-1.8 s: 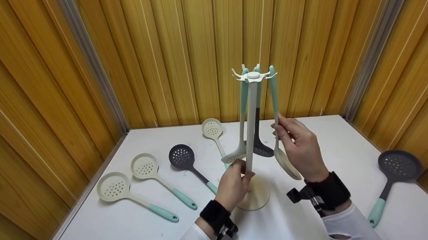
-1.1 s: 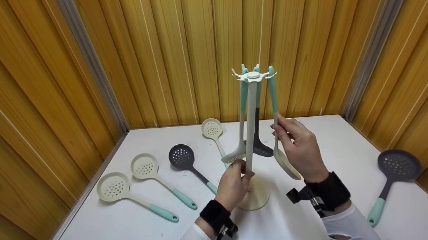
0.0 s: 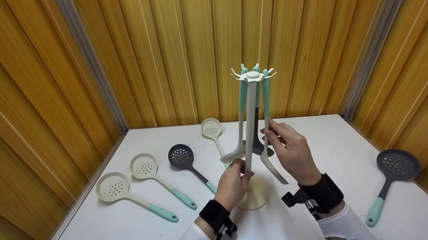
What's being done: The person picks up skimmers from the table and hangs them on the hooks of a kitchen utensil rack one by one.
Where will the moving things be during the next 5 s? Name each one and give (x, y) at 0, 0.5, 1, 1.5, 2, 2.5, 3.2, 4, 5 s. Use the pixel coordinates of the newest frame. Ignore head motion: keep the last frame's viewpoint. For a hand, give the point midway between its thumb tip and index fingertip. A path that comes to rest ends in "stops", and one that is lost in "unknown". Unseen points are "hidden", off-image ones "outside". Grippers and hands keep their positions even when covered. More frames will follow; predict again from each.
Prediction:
cream skimmer with teal handle: (266, 130) (264, 129) (263, 129) (263, 129) (262, 128) (260, 128) (257, 122) stops
right hand: (269, 129) (267, 128) (267, 128) (266, 128) (267, 128) (266, 128) (270, 125) (270, 125) (317, 143)

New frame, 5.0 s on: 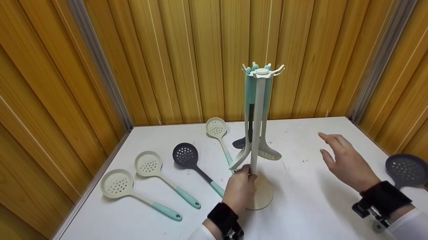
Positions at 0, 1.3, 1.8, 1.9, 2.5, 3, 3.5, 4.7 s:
dark gray skimmer with teal handle: (399, 185) hidden hidden hidden (376, 178) (357, 168) (342, 157) (319, 129)

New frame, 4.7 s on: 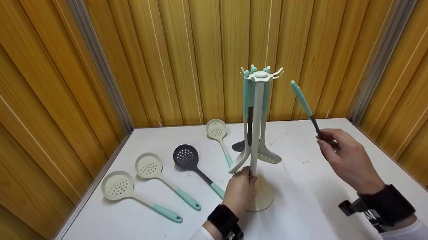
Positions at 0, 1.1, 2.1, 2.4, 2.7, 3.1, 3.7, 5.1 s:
dark gray skimmer with teal handle: (318, 131) (297, 122) (291, 124) (290, 124) (288, 125) (286, 126) (282, 126) (280, 127)
right hand: (321, 141) (299, 136) (294, 139) (292, 141) (289, 142) (287, 143) (284, 144) (281, 144)

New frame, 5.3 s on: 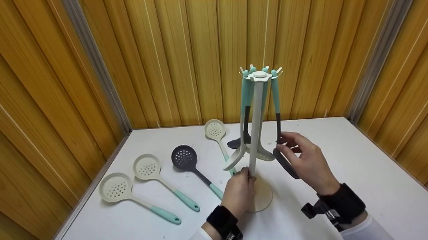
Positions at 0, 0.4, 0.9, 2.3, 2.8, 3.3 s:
left hand: (258, 179) (257, 178) (258, 179) (256, 188) (218, 169) (214, 169)
right hand: (281, 144) (283, 142) (282, 143) (265, 138) (256, 134) (258, 133)

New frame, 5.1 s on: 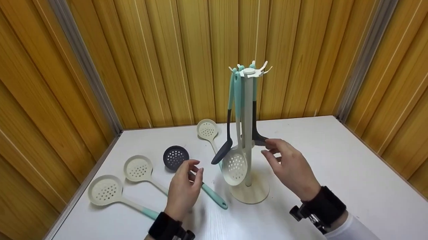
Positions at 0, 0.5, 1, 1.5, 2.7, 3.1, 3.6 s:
cream skimmer with teal handle: (127, 202) (127, 202) (127, 203) (127, 202) (141, 175) (157, 173) (188, 174)
left hand: (204, 169) (175, 186) (141, 207) (135, 209) (146, 176) (163, 172) (192, 174)
right hand: (268, 150) (291, 163) (303, 165) (306, 165) (307, 168) (305, 168) (302, 169)

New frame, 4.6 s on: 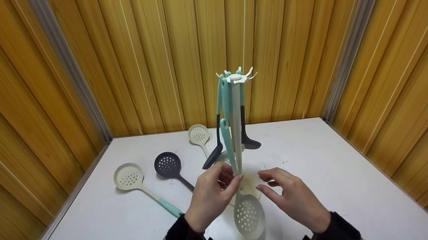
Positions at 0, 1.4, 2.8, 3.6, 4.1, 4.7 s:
cream skimmer with teal handle: (237, 180) (278, 131) (272, 120) (267, 126) (264, 128) (260, 128)
right hand: (260, 184) (278, 149) (274, 131) (267, 136) (263, 139) (261, 141)

